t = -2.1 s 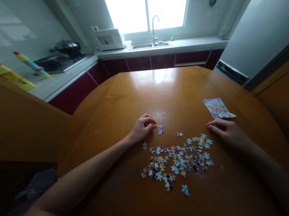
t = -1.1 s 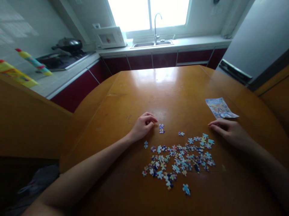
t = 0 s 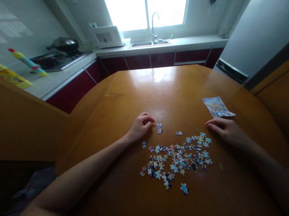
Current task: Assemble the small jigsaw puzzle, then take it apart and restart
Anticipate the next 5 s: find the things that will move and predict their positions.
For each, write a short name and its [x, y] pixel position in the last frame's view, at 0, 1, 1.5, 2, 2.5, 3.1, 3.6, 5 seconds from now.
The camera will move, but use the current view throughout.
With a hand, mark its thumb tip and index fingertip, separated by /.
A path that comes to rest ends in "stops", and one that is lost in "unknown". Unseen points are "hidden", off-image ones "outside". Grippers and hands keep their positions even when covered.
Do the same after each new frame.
small purple and white jigsaw piece: hidden hidden hidden hidden hidden hidden [170, 155] [169, 122]
right hand: [208, 125]/[206, 126] [208, 125]/[206, 126] [208, 125]/[206, 126] [209, 125]/[206, 126] [208, 125]/[206, 126] [200, 134]/[196, 133] [174, 163]/[174, 164] [168, 123]/[167, 124]

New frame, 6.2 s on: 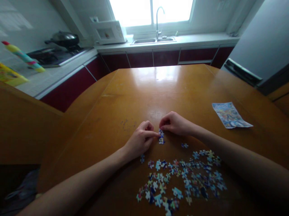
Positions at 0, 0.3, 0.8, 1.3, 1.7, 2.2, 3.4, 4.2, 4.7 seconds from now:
left hand: [153, 135]/[161, 138] [153, 135]/[161, 138] [151, 137]/[161, 135] [153, 135]/[160, 132] [159, 138]/[161, 134] [161, 140]/[164, 135] [162, 146]/[165, 137] [157, 137]/[162, 136] [156, 138]/[163, 135]
right hand: [162, 129]/[160, 130] [162, 129]/[160, 131] [161, 129]/[158, 126] [164, 117]/[161, 115] [166, 114]/[164, 112] stops

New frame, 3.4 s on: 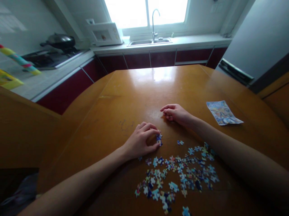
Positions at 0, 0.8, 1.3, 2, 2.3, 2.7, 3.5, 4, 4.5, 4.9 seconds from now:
left hand: [159, 144]/[161, 135] [154, 136]/[159, 134] [153, 136]/[160, 133] [151, 135]/[158, 132] stops
right hand: [163, 112]/[162, 112] [163, 112]/[162, 112] [163, 112]/[162, 112] [163, 112]/[162, 112] [163, 113]/[162, 111] [163, 113]/[162, 112] [163, 113]/[162, 112] [163, 114]/[161, 113] [169, 133]/[160, 138] [169, 132]/[159, 137]

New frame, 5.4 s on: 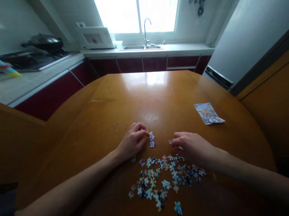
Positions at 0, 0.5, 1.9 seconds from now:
small bluish jigsaw piece: hidden [176, 158] [151, 132]
right hand: [177, 149]/[176, 153] [178, 161]/[178, 161] [152, 130]/[150, 133]

